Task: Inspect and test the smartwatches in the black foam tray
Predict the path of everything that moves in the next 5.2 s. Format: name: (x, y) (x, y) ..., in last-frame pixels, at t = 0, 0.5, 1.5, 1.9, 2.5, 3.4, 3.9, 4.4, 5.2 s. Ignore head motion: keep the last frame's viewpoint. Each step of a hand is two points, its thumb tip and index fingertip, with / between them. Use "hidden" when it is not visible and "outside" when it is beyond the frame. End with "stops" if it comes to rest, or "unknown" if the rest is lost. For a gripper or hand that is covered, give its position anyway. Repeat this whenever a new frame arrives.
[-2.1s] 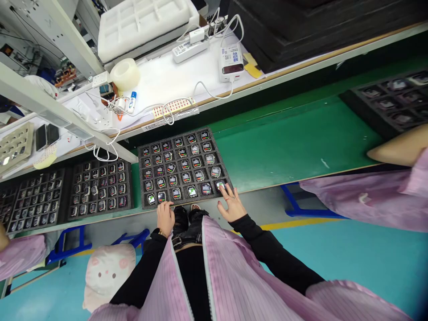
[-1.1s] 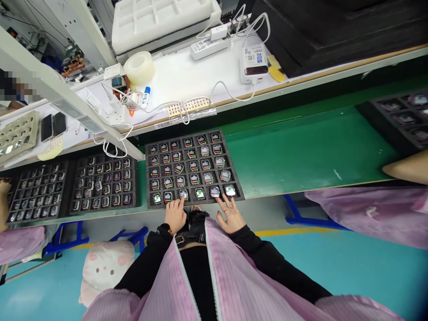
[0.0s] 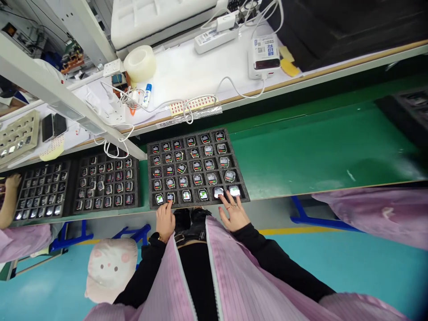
left hand: (170, 213)/(171, 201) (169, 214)/(171, 199) (160, 196)/(155, 185) (159, 197)/(155, 186) (159, 198)/(155, 187) (159, 197)/(156, 186) (158, 196)/(153, 186) (158, 193)/(153, 183) (156, 182)/(153, 173)
right hand: (221, 209)/(220, 193) (228, 201)/(225, 188) (221, 188)/(222, 176) (211, 193)/(210, 178) (191, 196)/(188, 181) (178, 200)/(176, 185) (185, 200)/(183, 188) (187, 190)/(184, 178) (179, 183)/(179, 169)

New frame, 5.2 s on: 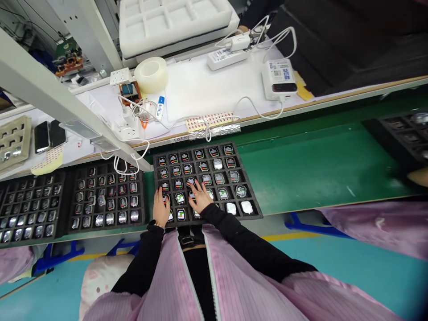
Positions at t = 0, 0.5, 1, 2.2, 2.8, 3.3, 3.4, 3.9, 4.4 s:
right hand: (190, 198)/(189, 183) (196, 201)/(193, 187) (194, 201)/(191, 188) (205, 204)/(203, 190) (198, 214)/(195, 198) (208, 192)/(209, 179) (210, 191)/(212, 178) (227, 188)/(231, 178) (233, 184)/(239, 175)

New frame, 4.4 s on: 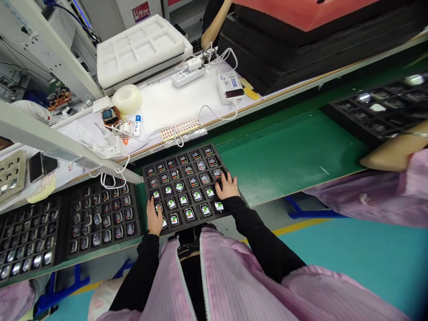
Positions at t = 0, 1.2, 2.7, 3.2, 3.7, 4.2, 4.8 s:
left hand: (158, 206)/(153, 197) (157, 207)/(152, 200) (156, 205)/(152, 200) (155, 213)/(149, 207) (154, 220)/(152, 212) stops
right hand: (217, 183)/(222, 173) (205, 194)/(204, 181) (233, 183)/(232, 177) (230, 180)/(230, 172) (216, 176)/(218, 166) (206, 181)/(205, 171) (195, 186)/(194, 176)

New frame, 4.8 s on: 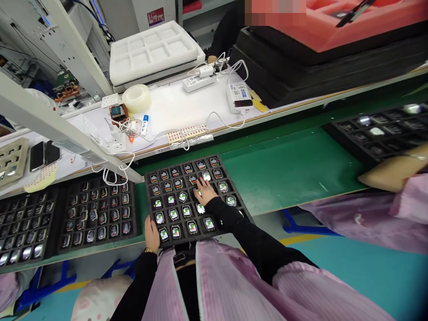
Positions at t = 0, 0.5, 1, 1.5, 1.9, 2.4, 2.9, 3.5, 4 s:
left hand: (152, 221)/(152, 213) (152, 221)/(152, 213) (152, 221)/(151, 214) (152, 222)/(151, 214) (159, 207)/(151, 198) (159, 203)/(153, 194) (154, 201)/(147, 195) (148, 203)/(148, 197) (148, 203)/(149, 197)
right hand: (195, 190)/(195, 180) (217, 183)/(222, 174) (192, 195)/(189, 186) (178, 196)/(179, 186) (168, 201)/(168, 191) (170, 199)/(169, 189) (169, 200)/(168, 189) (166, 189)/(165, 177) (158, 191)/(156, 179)

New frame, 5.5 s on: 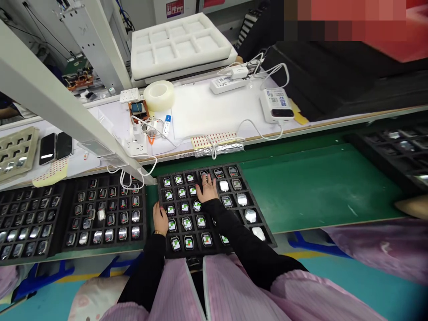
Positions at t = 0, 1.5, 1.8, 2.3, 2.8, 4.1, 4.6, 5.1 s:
black foam tray of smartwatches: (211, 209) (203, 209) (203, 209) (204, 208) (205, 208) (207, 199) (207, 203) (209, 202)
left hand: (161, 207)/(161, 201) (161, 213)/(161, 207) (160, 226)/(162, 221) (160, 235)/(161, 229) (160, 237)/(161, 231) (199, 257)/(197, 243) unknown
right hand: (197, 186)/(203, 175) (236, 178)/(242, 171) (237, 181)/(244, 174) (236, 181)/(240, 171) (236, 180)/(238, 170) (262, 220)/(257, 215) (264, 222)/(258, 218) (270, 225)/(263, 222)

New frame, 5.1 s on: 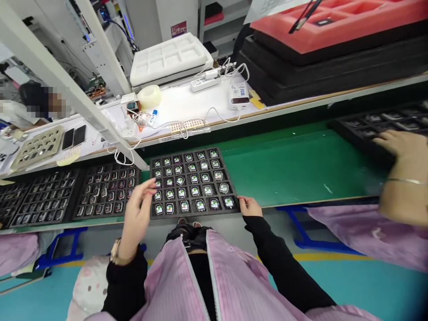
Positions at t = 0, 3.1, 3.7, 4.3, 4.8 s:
square smartwatch body: (158, 209) (158, 209) (160, 207) (160, 208) (164, 194)
square smartwatch body: (229, 202) (229, 202) (226, 197) (224, 197) (222, 183)
right hand: (241, 200)/(237, 199) (225, 199)/(227, 201) (227, 196)/(227, 201) (226, 197)/(226, 201) (222, 183)/(220, 188)

